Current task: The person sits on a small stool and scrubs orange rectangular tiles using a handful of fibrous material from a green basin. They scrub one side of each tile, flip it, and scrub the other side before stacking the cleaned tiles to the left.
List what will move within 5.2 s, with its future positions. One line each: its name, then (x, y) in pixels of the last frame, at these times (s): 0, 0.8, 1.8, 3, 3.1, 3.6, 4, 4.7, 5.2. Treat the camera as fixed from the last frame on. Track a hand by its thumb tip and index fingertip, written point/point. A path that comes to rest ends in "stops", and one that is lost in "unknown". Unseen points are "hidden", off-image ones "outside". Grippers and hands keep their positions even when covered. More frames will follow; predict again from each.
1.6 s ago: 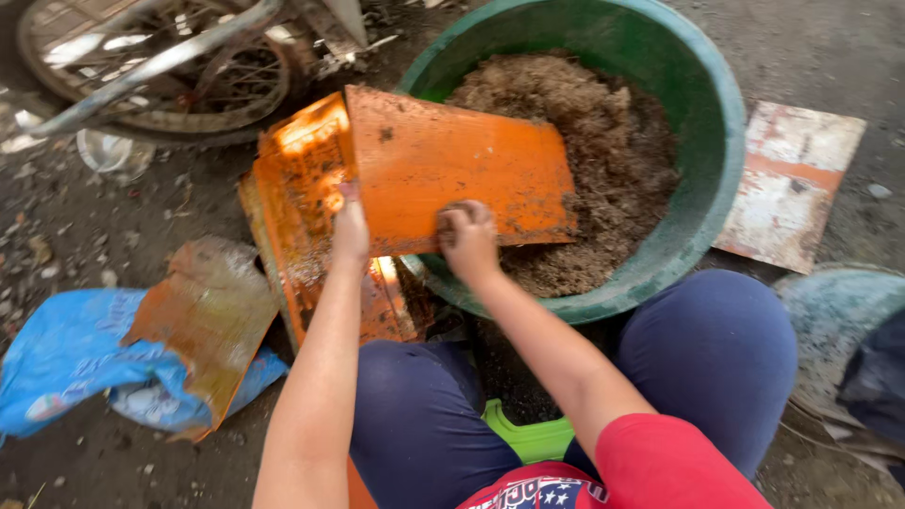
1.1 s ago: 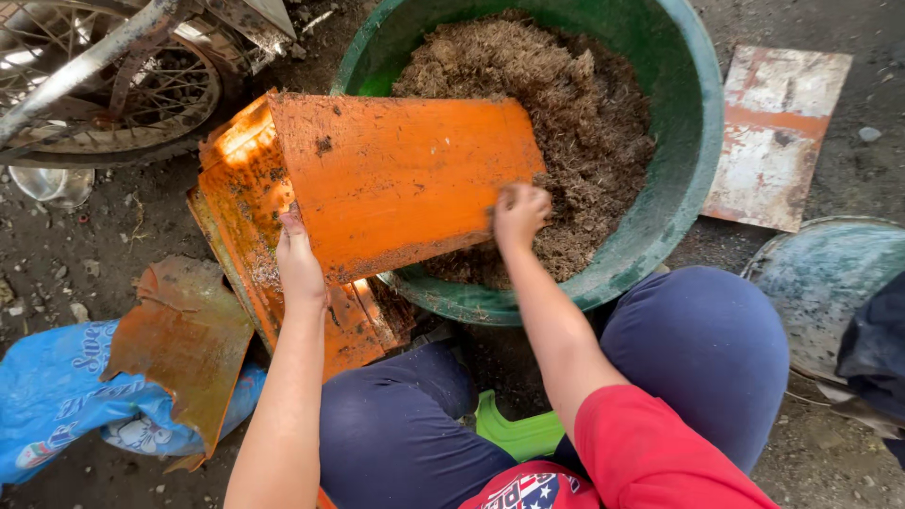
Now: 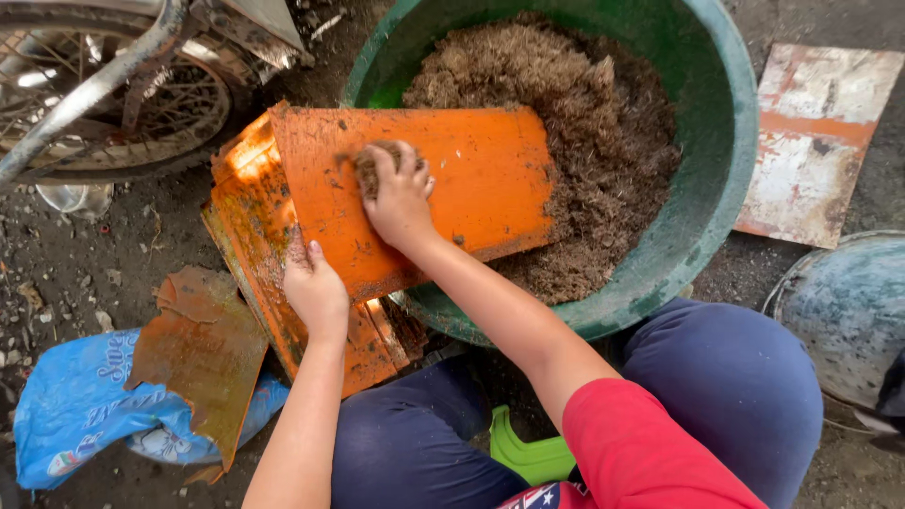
orange rectangular tile: (413, 195) (414, 192) (415, 190) (404, 192) (406, 194) (403, 221) (399, 225) (422, 162) (378, 154)
handful of brown fibrous material: (379, 168) (478, 162) (453, 96) (524, 177) (462, 158) (571, 128) (480, 122) (543, 223) (537, 165)
left hand: (313, 242)/(304, 226) (316, 237)/(305, 226) (321, 239)/(311, 228) (281, 189)/(280, 192) (282, 198)/(276, 196) (283, 279)/(274, 274) (279, 280)/(272, 276) (272, 172)/(268, 162) (237, 132)/(232, 122)
right hand: (376, 183)/(384, 146) (476, 133)/(496, 129) (438, 101)/(433, 82) (507, 161)/(525, 146) (445, 156)/(458, 129) (579, 109)/(570, 105) (479, 127)/(476, 110) (562, 197)/(570, 189) (532, 266)/(539, 231)

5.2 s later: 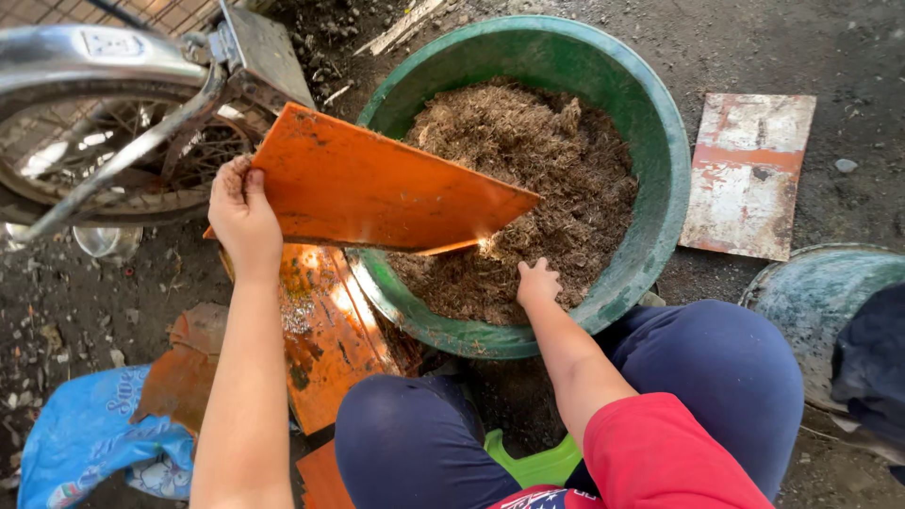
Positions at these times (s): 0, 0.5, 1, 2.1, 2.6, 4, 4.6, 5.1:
orange rectangular tile: (371, 188) (375, 187) (357, 183) (355, 224) (367, 244) (389, 260) (392, 268) (401, 272)
handful of brown fibrous material: (508, 197) (480, 97) (461, 153) (537, 196) (540, 242) (465, 223) (486, 227) (471, 239)
left hand: (257, 170)/(253, 163) (276, 162)/(272, 157) (254, 161)/(255, 153) (165, 209)/(198, 206) (216, 220)/(231, 215) (298, 301)/(295, 295) (309, 322)/(308, 312) (312, 325)/(307, 325)
right hand: (517, 293)/(522, 262) (461, 118)/(462, 72) (435, 166)/(448, 145) (537, 158)/(551, 182) (526, 213)/(522, 223) (440, 225)/(452, 219) (465, 243)/(473, 231) (456, 245)/(460, 240)

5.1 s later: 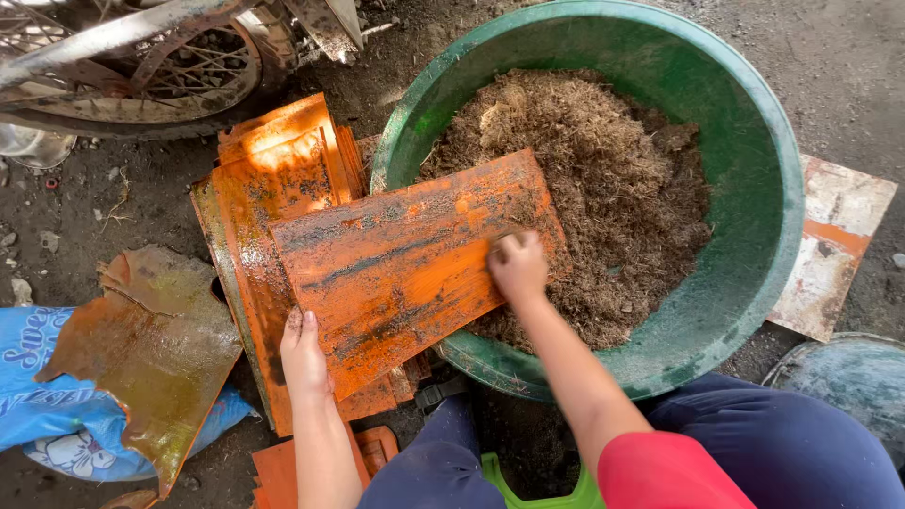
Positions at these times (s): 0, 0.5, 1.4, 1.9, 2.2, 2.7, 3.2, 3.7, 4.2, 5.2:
orange rectangular tile: (420, 264) (421, 264) (445, 273) (449, 276) (440, 278) (449, 273) (447, 277) (446, 261) (449, 263) (455, 253)
handful of brown fibrous material: (511, 246) (439, 274) (457, 223) (448, 200) (538, 176) (407, 211) (566, 174) (391, 281) (622, 227) (497, 275)
left hand: (308, 312)/(297, 306) (314, 313)/(310, 302) (341, 320)/(327, 310) (339, 329)/(329, 322) (339, 329)/(328, 322) (336, 325)/(328, 318) (338, 328)/(329, 321) (341, 317)/(336, 308) (341, 314)/(335, 306) (363, 333)/(372, 321)
right hand: (492, 248)/(498, 244) (430, 292)/(436, 273) (452, 237)/(456, 229) (458, 230)/(455, 208) (514, 191)/(529, 176) (412, 239)/(405, 207) (555, 180)/(558, 170) (394, 296)/(390, 284) (602, 233)/(605, 218) (482, 296)/(485, 253)

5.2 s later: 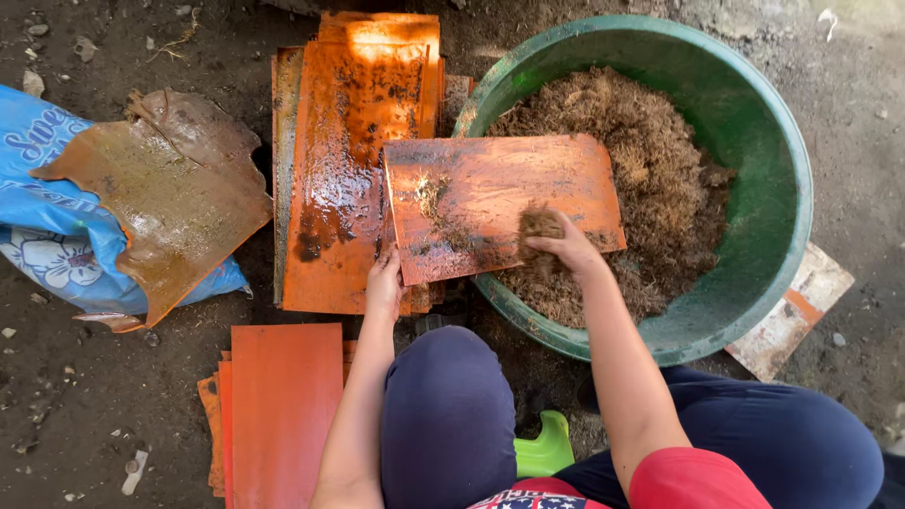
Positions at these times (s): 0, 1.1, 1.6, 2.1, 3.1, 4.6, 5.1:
handful of brown fibrous material: (539, 233) (544, 175) (488, 242) (466, 130) (547, 150) (414, 135) (421, 121)
left hand: (394, 245)/(402, 241) (412, 244)/(414, 267) (419, 232)/(404, 219) (417, 235)/(403, 221) (415, 239)/(403, 225) (420, 248)/(399, 231) (422, 242)/(398, 223)
right hand: (523, 245)/(531, 213) (524, 170)/(531, 168) (476, 254)/(479, 244) (458, 142)/(459, 124) (537, 138)/(534, 134) (407, 164)/(402, 148) (397, 142)/(407, 122)

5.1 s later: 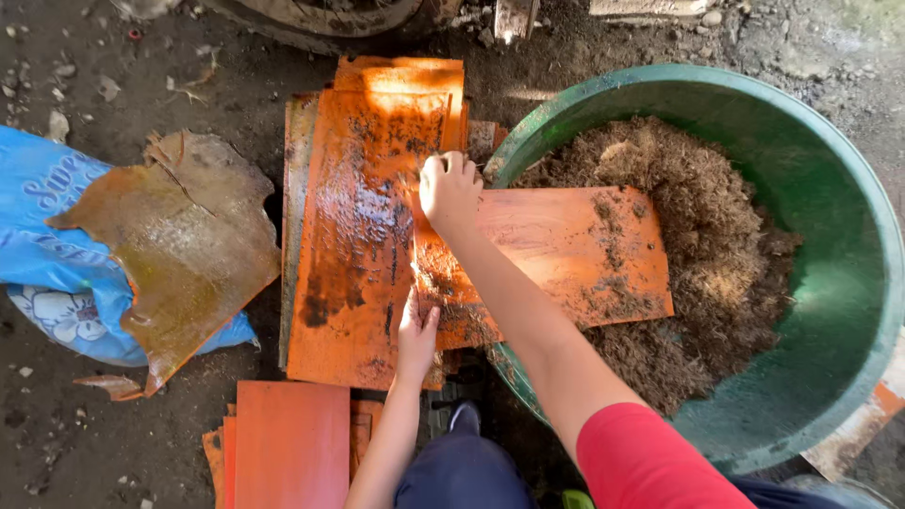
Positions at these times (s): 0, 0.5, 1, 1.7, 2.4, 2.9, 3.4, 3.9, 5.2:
orange rectangular tile: (542, 263) (540, 261) (536, 259) (537, 258) (523, 262) (512, 264) (515, 261) (516, 264) (513, 273)
handful of brown fibrous material: (441, 171) (439, 232) (540, 305) (452, 305) (520, 311) (487, 296) (552, 291) (624, 256) (657, 243)
left hand: (438, 303)/(414, 279) (383, 322)/(422, 302) (389, 303)/(431, 289) (386, 302)/(427, 289) (417, 314)/(408, 300) (412, 322)/(388, 315) (418, 318)/(403, 305) (417, 323)/(396, 312) (418, 300)/(403, 292)
right hand: (414, 193)/(426, 172) (429, 241)/(429, 231) (504, 309)/(511, 305) (445, 311)/(451, 297) (498, 315)/(511, 303) (497, 300)/(501, 287) (541, 291)/(551, 281) (606, 252)/(609, 245) (638, 230)/(651, 234)

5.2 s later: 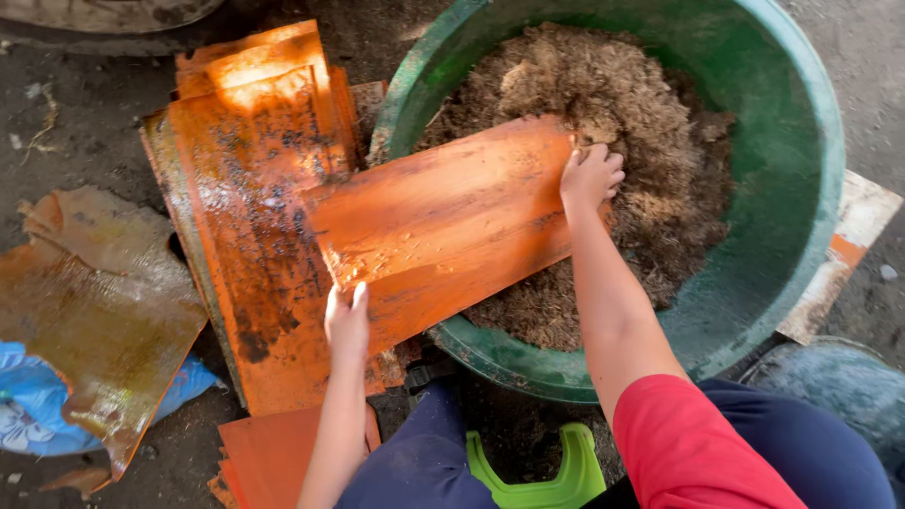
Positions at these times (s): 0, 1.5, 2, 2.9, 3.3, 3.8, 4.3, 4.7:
orange rectangular tile: (452, 229) (401, 255) (404, 247) (419, 253) (423, 250) (428, 244) (441, 213) (438, 210)
handful of brown fibrous material: (591, 153) (430, 277) (470, 289) (485, 206) (409, 239) (591, 240) hidden hidden
left hand: (361, 289)/(346, 284) (297, 322)/(293, 314) (301, 317)/(293, 305) (310, 322)/(303, 311) (315, 322)/(311, 314) (330, 305)/(325, 300) (316, 256)/(319, 248) (330, 247)/(328, 230)
right hand: (567, 144)/(582, 144) (423, 286)/(428, 272) (465, 290)/(475, 272) (470, 218)/(478, 199) (410, 243)/(407, 222) (575, 230)/(585, 224) (588, 265)/(621, 247) (585, 284)/(606, 249)

